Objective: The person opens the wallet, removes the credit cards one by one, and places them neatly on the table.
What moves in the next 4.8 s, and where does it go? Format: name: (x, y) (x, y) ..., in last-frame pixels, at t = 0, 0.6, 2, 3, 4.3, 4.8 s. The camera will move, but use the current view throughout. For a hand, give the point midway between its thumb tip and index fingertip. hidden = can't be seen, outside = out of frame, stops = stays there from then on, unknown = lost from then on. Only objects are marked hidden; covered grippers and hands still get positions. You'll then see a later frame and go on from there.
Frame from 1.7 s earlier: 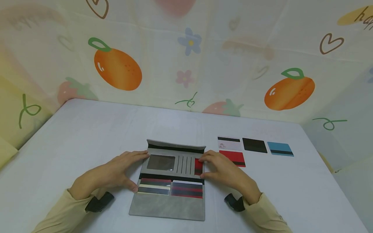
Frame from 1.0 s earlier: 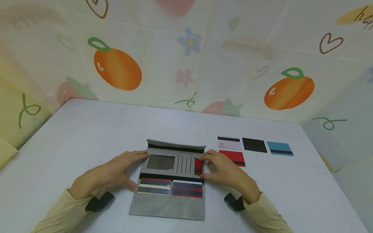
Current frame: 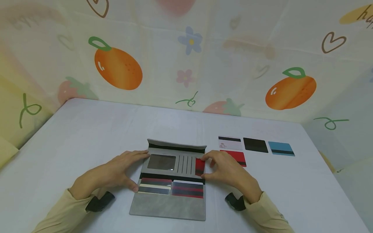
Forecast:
red card with black stripe: (200, 167) (200, 167) (202, 167) (206, 169) (211, 163) (214, 160)
right hand: (198, 168) (197, 168) (200, 169) (206, 168) (211, 163) (214, 158)

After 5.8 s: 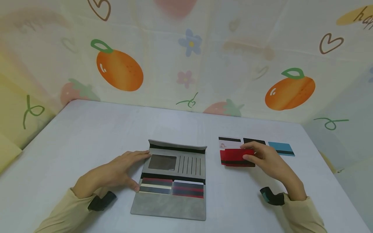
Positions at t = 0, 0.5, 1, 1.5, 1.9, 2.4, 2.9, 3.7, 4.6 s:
red card with black stripe: (240, 158) (249, 156) (259, 157) (261, 159) (261, 160) stops
right hand: (238, 153) (247, 151) (257, 151) (259, 154) (258, 155) (258, 157) (257, 158) (251, 155) (233, 156)

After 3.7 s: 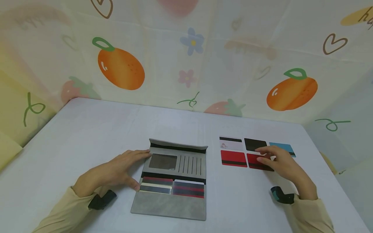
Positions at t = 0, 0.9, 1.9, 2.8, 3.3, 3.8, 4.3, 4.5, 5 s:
right hand: (252, 155) (234, 156) (206, 171) (194, 182) stops

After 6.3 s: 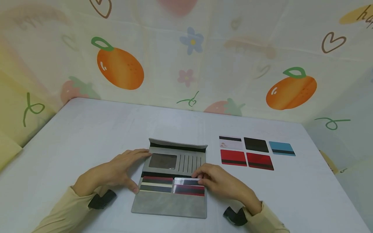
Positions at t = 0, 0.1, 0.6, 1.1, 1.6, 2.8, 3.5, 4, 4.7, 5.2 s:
white card with black stripe: (189, 182) (189, 181) (191, 178) (191, 177) (190, 176) (201, 167) (226, 162) (240, 162) (261, 160) (271, 159)
right hand: (192, 180) (192, 179) (195, 174) (194, 172) (191, 174) (201, 165) (227, 158) (241, 158) (262, 155) (272, 154)

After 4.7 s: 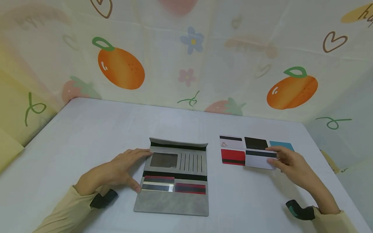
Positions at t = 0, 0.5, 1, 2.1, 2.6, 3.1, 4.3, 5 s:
white card with black stripe: (261, 159) (272, 159) (282, 160) (289, 164) (288, 165) (287, 165) hidden (288, 165)
right hand: (262, 154) (273, 154) (284, 154) (292, 159) (292, 160) (291, 159) (262, 156) (236, 161)

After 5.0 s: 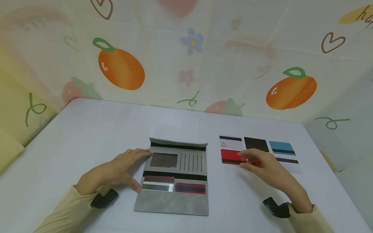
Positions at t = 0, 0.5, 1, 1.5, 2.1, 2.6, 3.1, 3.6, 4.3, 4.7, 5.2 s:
right hand: (235, 160) (219, 164) (201, 173) (189, 180) (186, 188) (188, 188) (188, 186) (187, 185) (188, 180) stops

